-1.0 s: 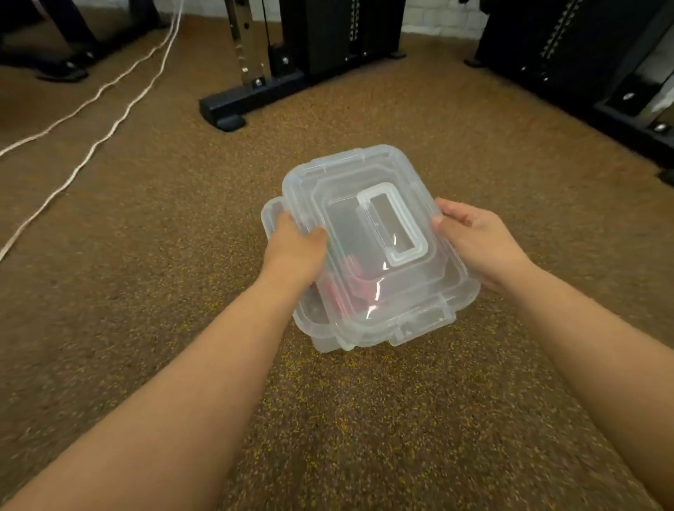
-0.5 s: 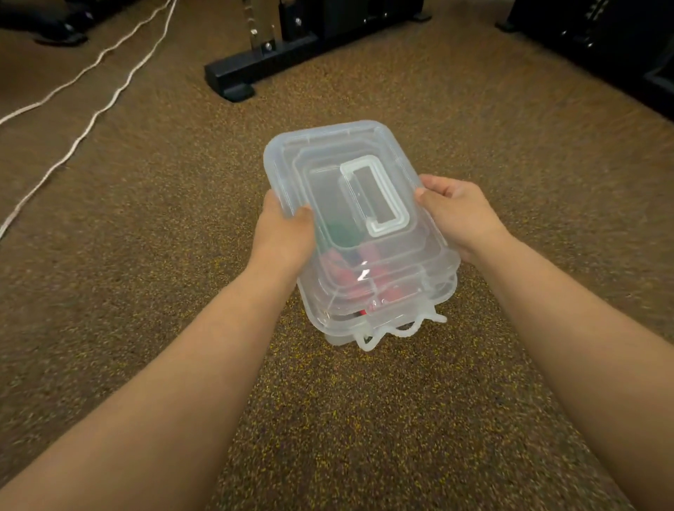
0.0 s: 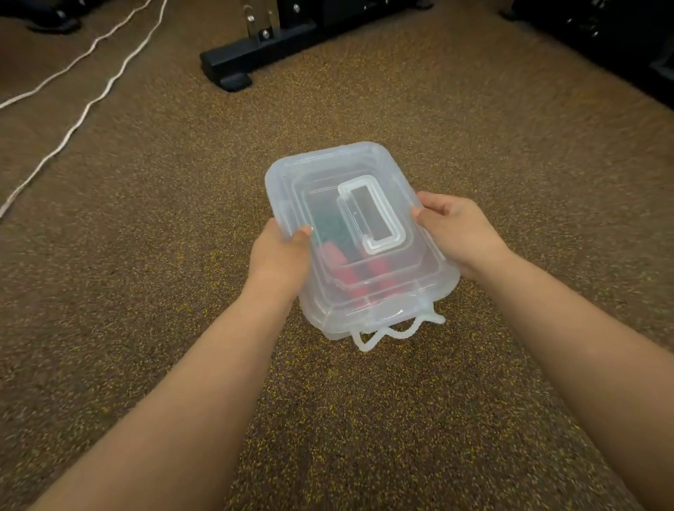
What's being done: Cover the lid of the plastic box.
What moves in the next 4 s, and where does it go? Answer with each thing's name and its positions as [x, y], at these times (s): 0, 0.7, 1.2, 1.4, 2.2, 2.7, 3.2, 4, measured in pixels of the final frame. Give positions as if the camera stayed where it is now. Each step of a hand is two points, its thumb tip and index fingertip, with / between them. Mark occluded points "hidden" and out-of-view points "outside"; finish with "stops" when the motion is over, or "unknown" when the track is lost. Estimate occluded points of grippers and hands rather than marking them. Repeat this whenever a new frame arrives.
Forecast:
clear plastic lid with white handle: [361, 234] [351, 270] [347, 274] [348, 274] [351, 274] [360, 275] stops
clear plastic box with red and green contents: [363, 256] [346, 290] [342, 295] [344, 295] [347, 289] [357, 288] stops
left hand: [302, 228]/[306, 222] [295, 240]/[298, 238] [333, 406]/[367, 277] [343, 401]/[369, 280] [362, 392]/[376, 282] [346, 197]/[329, 163] [353, 168]/[333, 160] [359, 170]/[336, 156]
right hand: [412, 211]/[398, 203] [410, 277]/[407, 284] [356, 416]/[357, 306] [370, 413]/[362, 311] [385, 389]/[365, 310] [411, 178]/[417, 177] [361, 164]/[380, 175] [362, 184]/[365, 172]

